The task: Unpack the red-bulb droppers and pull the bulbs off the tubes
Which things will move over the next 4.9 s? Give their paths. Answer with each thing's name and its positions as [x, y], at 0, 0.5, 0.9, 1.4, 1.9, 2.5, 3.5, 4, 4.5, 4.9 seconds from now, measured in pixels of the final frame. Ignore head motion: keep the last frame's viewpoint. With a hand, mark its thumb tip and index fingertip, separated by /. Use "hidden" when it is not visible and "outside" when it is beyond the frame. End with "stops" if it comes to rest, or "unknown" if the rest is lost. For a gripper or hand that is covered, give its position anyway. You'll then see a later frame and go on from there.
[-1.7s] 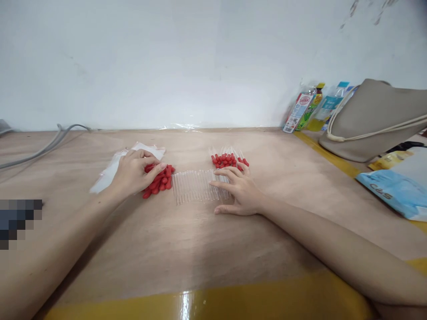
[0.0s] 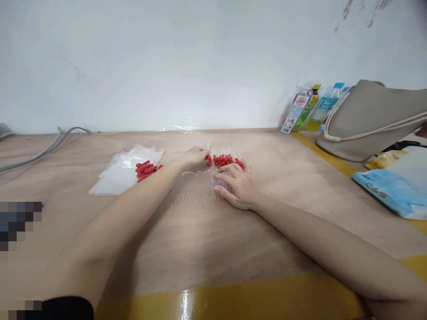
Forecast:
red rubber dropper bulb: [207, 158] [179, 183] [191, 191] [196, 197] [194, 201] [152, 167] [136, 165] hidden hidden hidden
clear dropper tube: [209, 148] [199, 179] [207, 190] [204, 196] [205, 200] [224, 170] hidden hidden hidden hidden
left hand: [209, 154]/[208, 159] [181, 186]/[180, 181] [193, 194]/[192, 190] [198, 198]/[201, 196] [196, 203]/[198, 202] [166, 172]/[173, 165] [153, 165]/[148, 166] [165, 169]/[161, 170] [177, 152]/[175, 154] [214, 156]/[205, 160]
right hand: [215, 188]/[213, 178] [213, 190]/[216, 163] [206, 197]/[205, 185] [206, 197]/[208, 197] [211, 200]/[209, 200] [232, 175]/[227, 170] [218, 189]/[223, 179] stops

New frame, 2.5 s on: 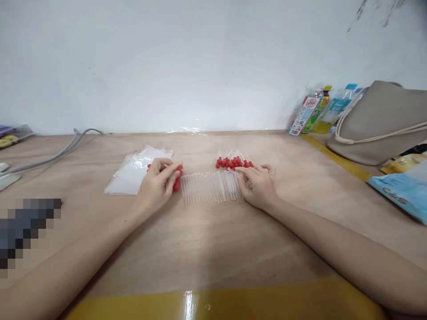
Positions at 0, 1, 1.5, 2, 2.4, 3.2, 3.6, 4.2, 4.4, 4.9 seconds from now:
red rubber dropper bulb: [164, 167] [148, 165] hidden hidden hidden hidden hidden hidden hidden hidden
red rubber dropper bulb: hidden hidden hidden hidden [217, 164] [202, 152] [196, 186] [206, 187] [207, 190] [210, 195]
clear dropper tube: hidden hidden hidden hidden hidden [216, 139] [214, 184] [221, 186] [220, 189] [217, 196]
left hand: [178, 173]/[184, 166] [164, 165]/[159, 166] [176, 169]/[171, 170] [188, 153]/[185, 155] [222, 157]/[213, 161] [203, 154]/[200, 154] [196, 190]/[198, 185] [206, 189]/[207, 186] [210, 193]/[211, 187] [209, 198]/[213, 195]
right hand: [241, 176]/[236, 172] [227, 190]/[232, 180] [227, 189]/[233, 180] [228, 188]/[233, 179] [228, 187]/[233, 179] [230, 183]/[237, 162] [223, 194]/[221, 178] [220, 190]/[220, 182] [219, 190]/[219, 187] [219, 196]/[217, 196]

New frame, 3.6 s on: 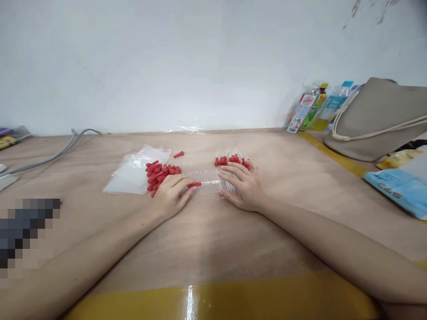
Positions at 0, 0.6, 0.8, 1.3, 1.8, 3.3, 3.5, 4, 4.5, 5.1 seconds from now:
red rubber dropper bulb: [194, 185] [204, 185] [205, 188] [207, 193] [206, 199] hidden hidden hidden hidden hidden
clear dropper tube: [212, 182] [219, 184] [218, 187] [215, 194] [215, 198] [230, 172] hidden hidden hidden hidden
red rubber dropper bulb: hidden hidden hidden hidden hidden hidden hidden hidden [216, 163] [205, 172]
left hand: [194, 188]/[196, 184] [204, 188]/[205, 184] [208, 191]/[209, 185] [207, 196]/[211, 193] [206, 199]/[208, 199] [173, 151]/[167, 154] [180, 158]/[175, 155] [173, 161]/[168, 161] [207, 155]/[200, 155] [215, 156]/[210, 159]
right hand: [220, 192]/[219, 176] [217, 188]/[218, 181] [217, 188]/[217, 185] [217, 194]/[215, 194] [219, 199]/[215, 198] [236, 176]/[229, 172] [236, 176]/[228, 173] [233, 178]/[231, 177] [226, 182]/[229, 179] [230, 178]/[231, 179]

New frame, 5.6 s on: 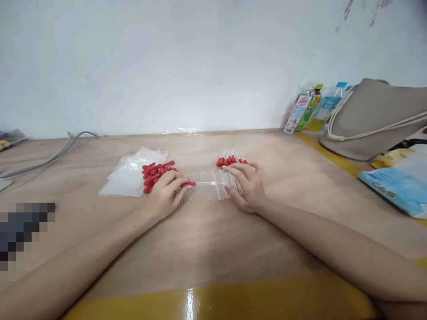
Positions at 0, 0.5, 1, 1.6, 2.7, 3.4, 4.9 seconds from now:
red rubber dropper bulb: [189, 184] [199, 194] [204, 198] [201, 204] [144, 168] hidden hidden
clear dropper tube: [207, 183] [213, 193] [211, 197] [210, 202] [228, 180] hidden hidden
left hand: [189, 186]/[191, 182] [201, 196]/[200, 193] [204, 201]/[210, 197] [199, 204]/[204, 204] [159, 172]/[153, 169] [204, 167]/[200, 167] [194, 200]/[197, 187]
right hand: [228, 184]/[225, 169] [213, 195]/[213, 191] [213, 196]/[213, 198] [218, 200]/[216, 202] [230, 182]/[229, 179] [229, 180]/[230, 179] [218, 194]/[215, 191]

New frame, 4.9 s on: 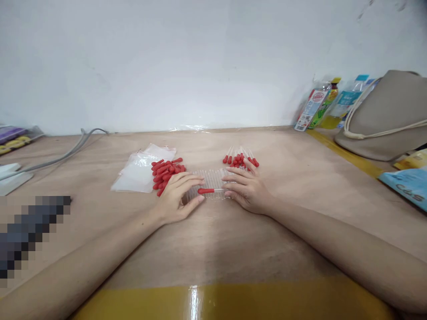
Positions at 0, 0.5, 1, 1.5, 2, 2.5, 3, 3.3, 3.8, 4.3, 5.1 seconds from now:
red rubber dropper bulb: [206, 191] [210, 193] [204, 197] [199, 200] [142, 147] [138, 165] hidden hidden hidden hidden hidden
clear dropper tube: [222, 190] [218, 193] [218, 197] [226, 192] [237, 170] [235, 178] hidden hidden hidden hidden hidden
red rubber dropper bulb: hidden hidden hidden hidden hidden hidden [225, 159] [225, 161] [216, 150] [199, 187] [210, 195]
clear dropper tube: hidden hidden hidden hidden hidden hidden hidden hidden [223, 140] [217, 181] [217, 194]
left hand: [202, 197]/[206, 184] [211, 196]/[215, 192] [210, 200]/[215, 198] [201, 201]/[205, 202] [146, 152]/[148, 146] [147, 163]/[144, 166] [203, 162]/[199, 162] [228, 157]/[221, 163] [216, 154]/[213, 157] [196, 192]/[193, 191] [212, 200]/[216, 193]
right hand: [226, 191]/[223, 189] [221, 196]/[216, 193] [224, 199]/[218, 199] [235, 195]/[228, 194] [241, 176]/[237, 170] [239, 177]/[235, 176] [227, 193]/[231, 179] [228, 208]/[228, 173] [226, 196]/[232, 170] [227, 191]/[224, 176] [220, 197]/[215, 192]

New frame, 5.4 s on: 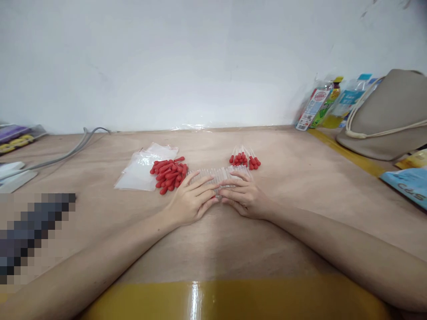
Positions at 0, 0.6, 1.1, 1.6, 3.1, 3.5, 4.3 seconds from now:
red rubber dropper bulb: [213, 196] [213, 203] [162, 153] [145, 164] [149, 168] stops
clear dropper tube: [219, 196] [222, 203] [236, 166] [236, 175] hidden hidden hidden
clear dropper with red bulb: hidden hidden hidden hidden [233, 158] [215, 149] [214, 190]
left hand: [215, 199]/[220, 198] [216, 205]/[216, 204] [163, 155]/[166, 152] [153, 161]/[148, 159] [237, 161]/[229, 163] [208, 160]/[206, 159] [202, 196]/[204, 193]
right hand: [224, 199]/[219, 199] [233, 204]/[224, 201] [245, 172]/[238, 164] [237, 175]/[233, 173] [245, 170]/[242, 172] [244, 171]/[244, 156] [225, 192]/[220, 189]

